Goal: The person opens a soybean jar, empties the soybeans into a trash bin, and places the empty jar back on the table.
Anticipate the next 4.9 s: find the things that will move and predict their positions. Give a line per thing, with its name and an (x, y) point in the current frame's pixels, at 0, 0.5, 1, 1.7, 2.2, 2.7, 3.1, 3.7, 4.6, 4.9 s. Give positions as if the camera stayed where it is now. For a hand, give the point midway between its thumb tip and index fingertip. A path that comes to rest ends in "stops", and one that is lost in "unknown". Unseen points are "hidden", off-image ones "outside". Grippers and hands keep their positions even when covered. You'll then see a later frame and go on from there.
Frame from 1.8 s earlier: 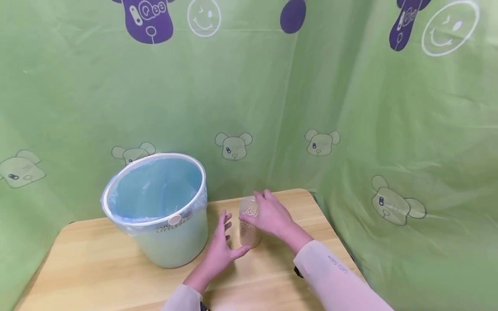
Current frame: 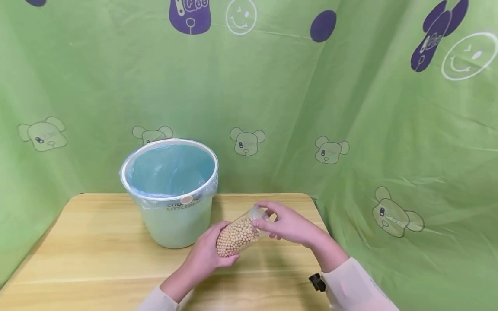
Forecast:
clear plastic jar: (240, 233) (242, 235) (238, 235) (234, 242) (234, 240) (236, 238) (235, 238) (233, 238) (224, 236) (219, 241)
clear round jar lid: (262, 216) (261, 219) (256, 218) (250, 226) (249, 225) (253, 223) (252, 221) (251, 222) (269, 247) (267, 263)
soybeans: (237, 237) (239, 238) (235, 238) (231, 245) (230, 244) (231, 243) (230, 242) (229, 241) (220, 240) (215, 245)
left hand: (247, 238) (247, 240) (241, 238) (244, 248) (242, 246) (242, 246) (242, 244) (240, 243) (233, 243) (228, 247)
right hand: (266, 213) (268, 211) (264, 210) (256, 220) (261, 221) (265, 207) (253, 215) (258, 223) (281, 244) (279, 261)

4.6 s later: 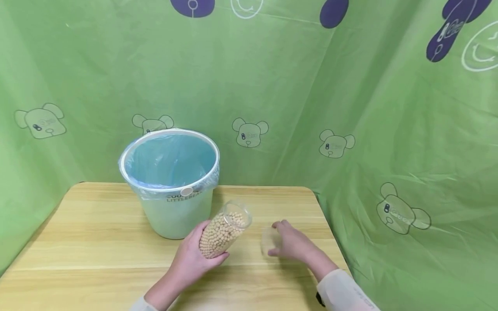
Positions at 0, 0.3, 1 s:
clear plastic jar: (225, 230) (220, 235) (187, 240)
clear round jar lid: (270, 241) (268, 257) (269, 260)
soybeans: (221, 234) (216, 239) (183, 245)
left hand: (234, 237) (229, 241) (200, 246)
right hand: (283, 238) (279, 255) (271, 232)

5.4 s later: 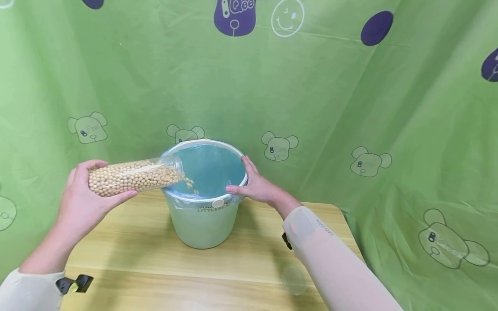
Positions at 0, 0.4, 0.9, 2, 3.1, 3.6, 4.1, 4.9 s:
clear plastic jar: (136, 176) (137, 175) (137, 174) (138, 171) (139, 169) stops
soybeans: (134, 178) (133, 177) (134, 176) (136, 173) (138, 173) (140, 173) (140, 174) (145, 175)
left hand: (134, 177) (134, 174) (134, 171) (133, 168) (132, 162) (133, 159) stops

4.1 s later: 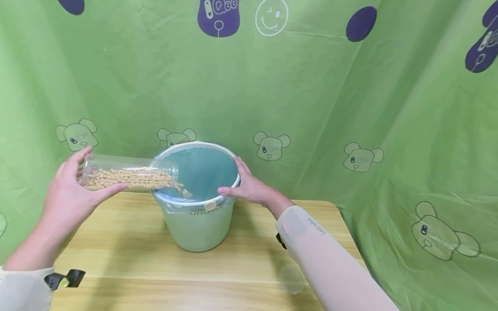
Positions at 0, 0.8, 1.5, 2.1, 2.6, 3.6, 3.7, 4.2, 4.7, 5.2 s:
clear plastic jar: (129, 173) (131, 172) (131, 169) (132, 166) (136, 165) (143, 164) (146, 165) (143, 162) (145, 164) (150, 169)
soybeans: (129, 179) (135, 180) (144, 179) (156, 180) (162, 186) hidden hidden hidden hidden hidden
left hand: (122, 164) (120, 163) (122, 162) (127, 157) (132, 157) (144, 158) (147, 161) (144, 159) (149, 160) (151, 164)

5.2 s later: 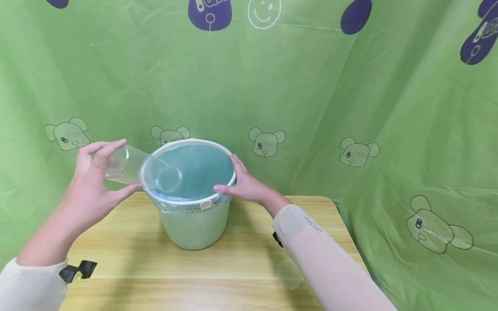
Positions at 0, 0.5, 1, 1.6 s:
clear plastic jar: (142, 168) (123, 160) (102, 159) (119, 227)
left hand: (143, 163) (108, 153) (107, 174) (142, 232)

